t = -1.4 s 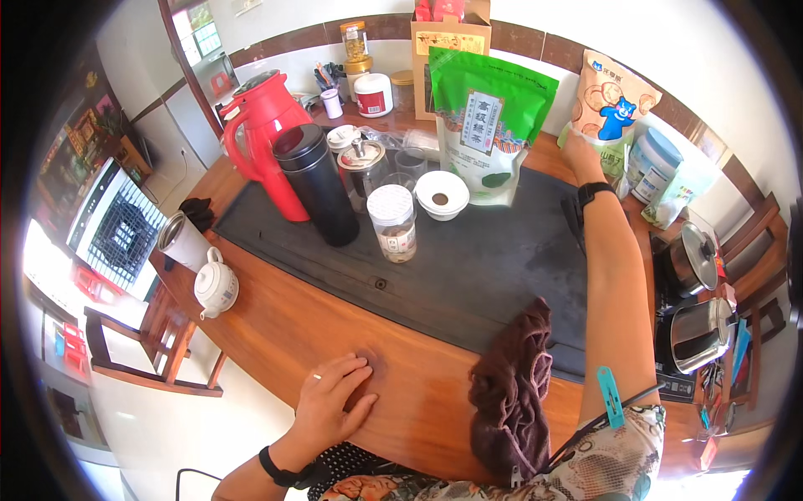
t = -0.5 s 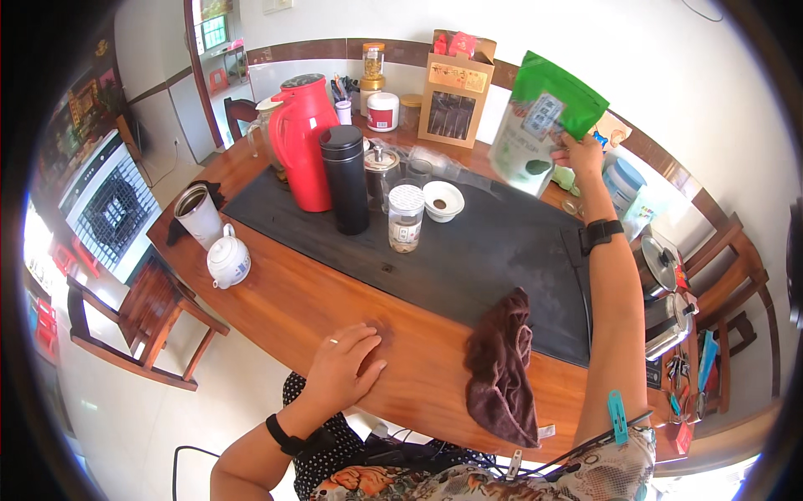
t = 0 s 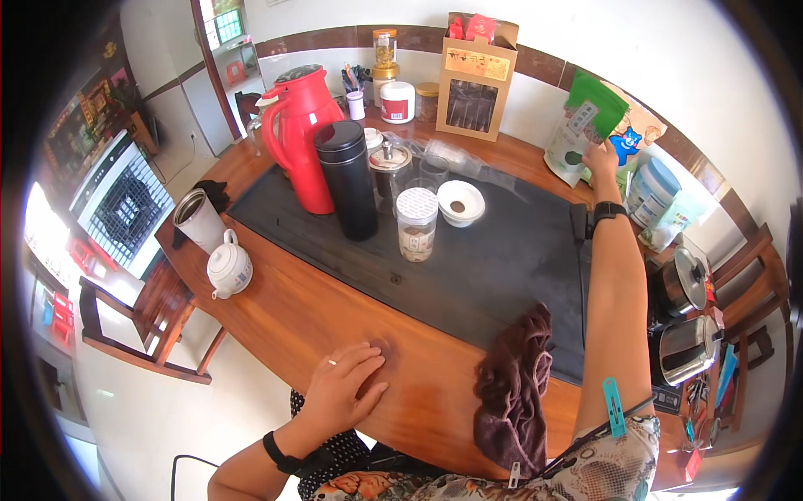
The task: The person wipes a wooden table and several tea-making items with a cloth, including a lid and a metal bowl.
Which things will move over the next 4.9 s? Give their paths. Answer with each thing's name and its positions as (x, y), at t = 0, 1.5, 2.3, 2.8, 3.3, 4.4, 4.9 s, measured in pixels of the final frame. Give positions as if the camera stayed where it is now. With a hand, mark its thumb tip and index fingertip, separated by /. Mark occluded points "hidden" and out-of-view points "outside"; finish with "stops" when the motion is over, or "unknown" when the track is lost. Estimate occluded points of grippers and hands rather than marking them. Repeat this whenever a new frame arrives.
brown cloth: (513, 391) (507, 407) (351, 270) (492, 338) (501, 303) (321, 331) (321, 331)
white ceramic teapot: (228, 268) (228, 268) (228, 268) (228, 268) (228, 268) (227, 261) (245, 266)
left hand: (382, 385)/(379, 359) (504, 433)/(524, 382) (346, 291)/(327, 248) (499, 373)/(507, 318) (495, 322)/(484, 267) (247, 275)/(198, 249) (254, 283)/(226, 248)
right hand: (588, 141)/(595, 136) (565, 423)/(567, 399) (576, 425)/(588, 403) (572, 430)/(586, 406) (570, 429)/(584, 406) (583, 424)/(593, 402) (576, 427)/(589, 404)

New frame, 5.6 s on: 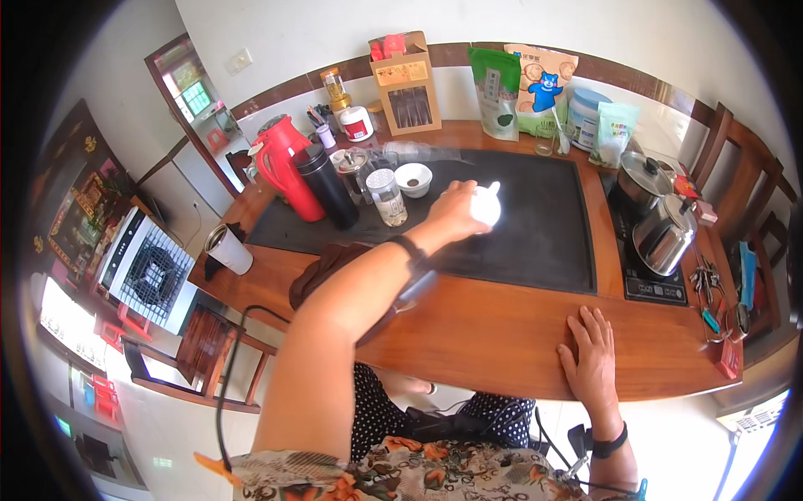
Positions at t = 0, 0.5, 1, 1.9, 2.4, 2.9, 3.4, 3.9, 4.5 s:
white ceramic teapot: (484, 207) (511, 184) (501, 185) stops
clear jar with white lid: (386, 198) (386, 198) (386, 198) (386, 198) (416, 208) (477, 129) (506, 130) (512, 132) (504, 127)
left hand: (485, 230)/(475, 191) (518, 205)/(502, 174) (509, 227)/(504, 174) (396, 240)/(371, 194) (420, 207)/(407, 176) (476, 136)/(464, 105) (504, 132)/(494, 109) (510, 132)/(503, 102) (356, 269)/(353, 240)
right hand: (566, 349)/(576, 320) (568, 354)/(577, 323) (577, 351)/(583, 323) (584, 338)/(588, 313) (574, 345)/(582, 319) (563, 356)/(576, 324) (554, 371)/(567, 333) (557, 371)/(569, 334) (580, 349)/(582, 320)

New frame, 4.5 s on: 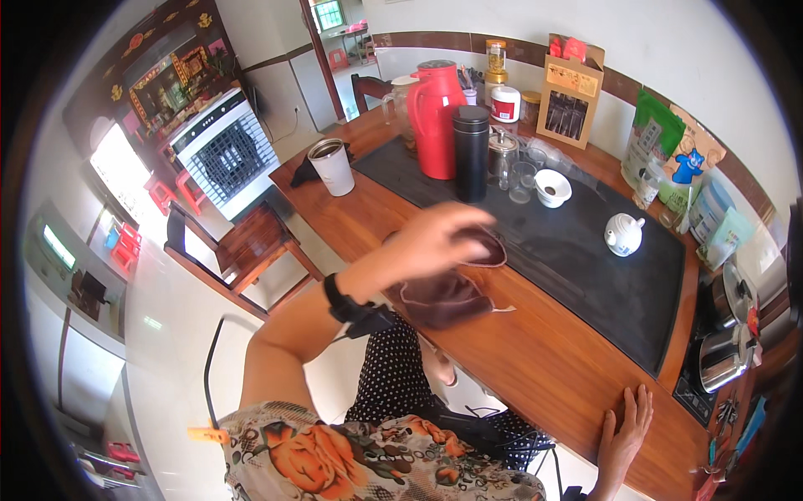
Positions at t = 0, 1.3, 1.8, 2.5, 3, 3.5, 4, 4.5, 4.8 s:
brown cloth: (445, 286) (425, 238) (424, 220) (558, 260) (513, 221) (577, 272) (543, 298) stops
white steel-rimmed tumbler: (333, 167) (347, 163) (360, 191) (414, 206) (405, 205) stops
white tea strainer bowl: (552, 188) (552, 188) (552, 188) (552, 188) (552, 188) (552, 188) (552, 188) (557, 190) (563, 200)
left hand: (479, 249)/(487, 219) (361, 179)/(338, 164) (377, 216)/(357, 192) (428, 237)/(405, 204) (423, 231)/(399, 207) stops
right hand: (615, 418)/(631, 394) (435, 224)/(435, 214) (409, 215)/(410, 190) (563, 253)/(570, 226) (492, 235)/(487, 214) (578, 295)/(580, 278) (544, 254)/(555, 221) (543, 203)/(561, 170) (554, 216)/(568, 181)

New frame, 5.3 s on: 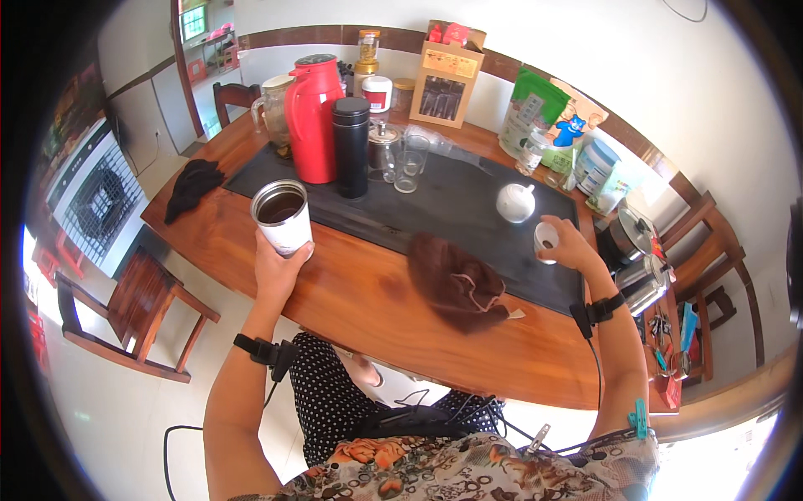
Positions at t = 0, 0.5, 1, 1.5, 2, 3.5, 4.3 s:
brown cloth: (457, 283) (457, 283) (457, 283) (457, 283) (457, 283) (457, 283) (423, 215)
white tea strainer bowl: (546, 242) (543, 225) stops
clear glass mug: (410, 164) (410, 164) (410, 164) (413, 160) (520, 147) (559, 191) (559, 191)
right hand: (539, 258)/(541, 216) (530, 236)/(548, 201) (449, 169)/(456, 140) (412, 162)/(423, 168) (527, 144)/(529, 148) (485, 251)/(477, 214) (428, 211)/(419, 194)

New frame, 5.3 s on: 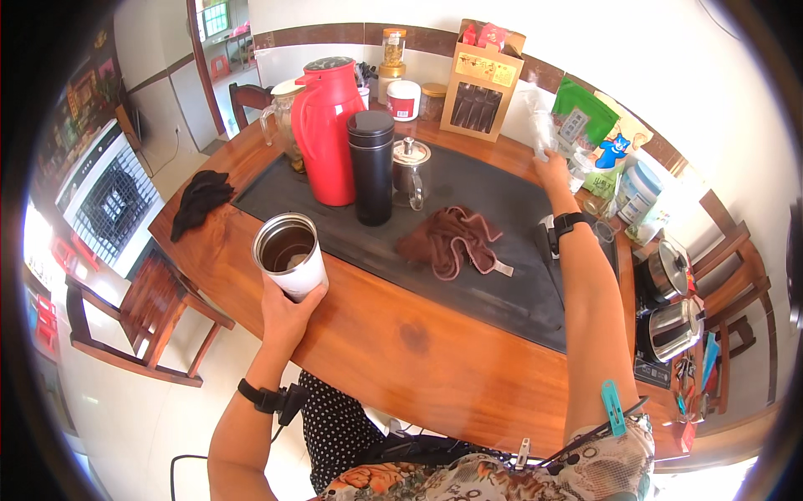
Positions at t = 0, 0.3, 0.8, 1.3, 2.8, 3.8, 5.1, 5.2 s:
brown cloth: (452, 242) (452, 242) (452, 242) (452, 242) (459, 155) (466, 267) (486, 210) (488, 212)
white steel-rimmed tumbler: (290, 256) (294, 256) (293, 253) (292, 256) (294, 254) (296, 238) (295, 249) (298, 246)
clear plastic sleeve of cups: (541, 125) (538, 126) (525, 147) (529, 146) stops
right hand: (536, 159)/(547, 149) (520, 155)/(532, 148) (525, 168)/(533, 155) (520, 171)/(530, 164) (448, 175)/(451, 163) (475, 296)/(483, 284) (481, 206)/(488, 182) (484, 207)/(489, 186)

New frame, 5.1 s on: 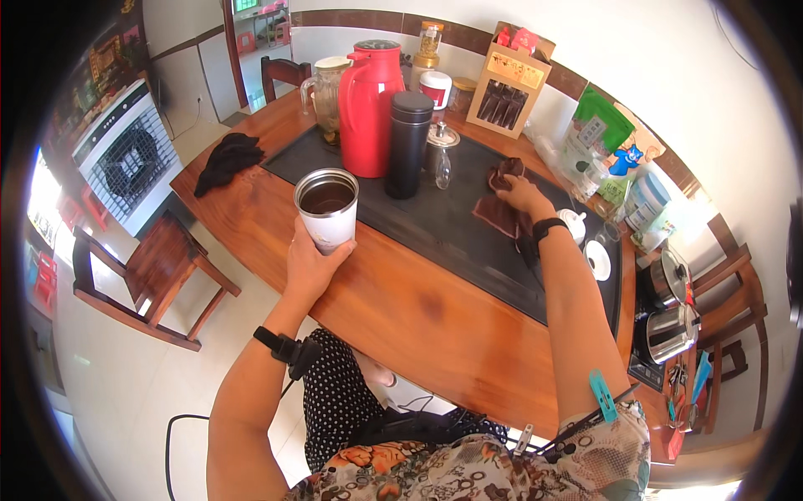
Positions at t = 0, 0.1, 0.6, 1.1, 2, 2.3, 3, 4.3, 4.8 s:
brown cloth: (503, 200) (506, 202) (523, 282) (508, 318) stops
black thermos flask: (406, 145) (406, 145) (406, 145) (406, 145) (483, 174) (558, 140) (549, 133) stops
glass teapot with metal lid: (439, 152) (439, 152) (439, 152) (439, 152) (439, 152) (439, 152) (439, 152) (486, 174) (515, 195)
right hand: (499, 197)/(507, 176) (502, 198)/(508, 179) (529, 289)/(526, 284) (460, 186)/(473, 145) (479, 139)/(494, 107) (561, 123)/(583, 103) (552, 112)/(575, 98) (501, 190)/(505, 202) (528, 261)/(533, 222)

